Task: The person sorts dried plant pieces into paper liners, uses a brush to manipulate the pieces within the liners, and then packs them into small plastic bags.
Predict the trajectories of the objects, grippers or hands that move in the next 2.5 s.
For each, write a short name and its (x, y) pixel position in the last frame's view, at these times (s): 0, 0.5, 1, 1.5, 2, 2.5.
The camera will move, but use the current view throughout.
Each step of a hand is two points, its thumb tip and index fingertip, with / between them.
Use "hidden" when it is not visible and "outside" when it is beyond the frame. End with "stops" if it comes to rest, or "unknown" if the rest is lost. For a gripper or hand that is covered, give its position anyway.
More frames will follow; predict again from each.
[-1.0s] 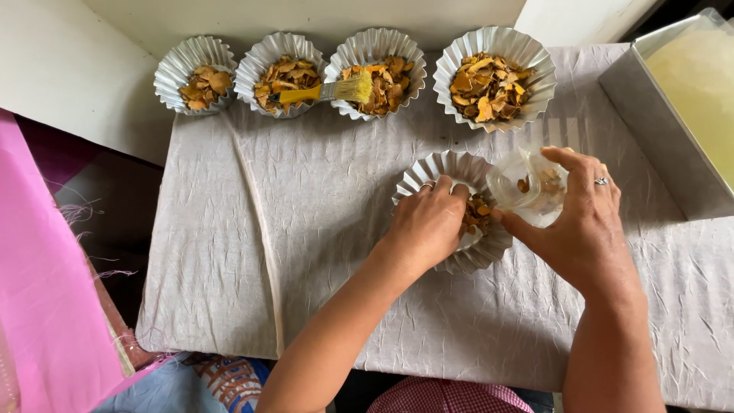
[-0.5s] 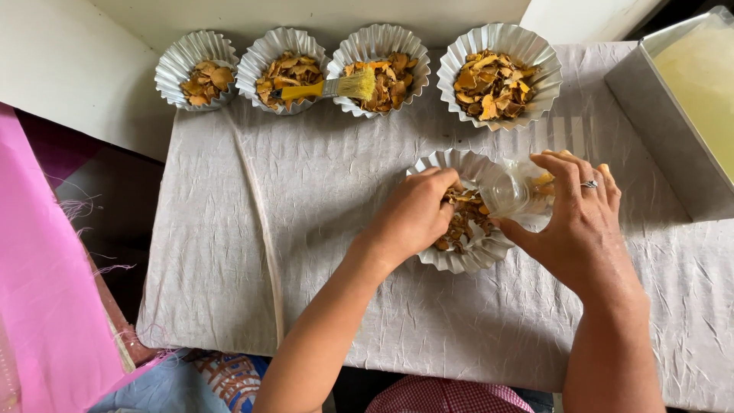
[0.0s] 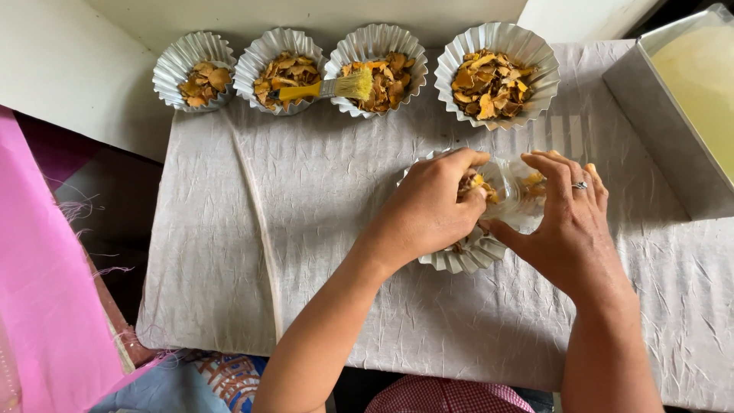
small clear plastic bag: (516, 193) (534, 200) (532, 184) (537, 183) (528, 192) (520, 193)
handful of dried plant pieces: (477, 187) (499, 183) (519, 180) (523, 180) (510, 189) (502, 192)
handful of dried plant pieces: (466, 218) (466, 218) (466, 218) (479, 212) (479, 217) (457, 186)
left hand: (483, 194)/(488, 161) (491, 202)/(545, 156) (432, 234)/(458, 215) (461, 225)/(477, 201) (449, 217)/(449, 226) (453, 204)/(461, 188)
right hand: (488, 228)/(528, 161) (504, 227)/(539, 159) (501, 220)/(553, 152) (504, 219)/(559, 150) (501, 230)/(540, 159) (496, 232)/(533, 158)

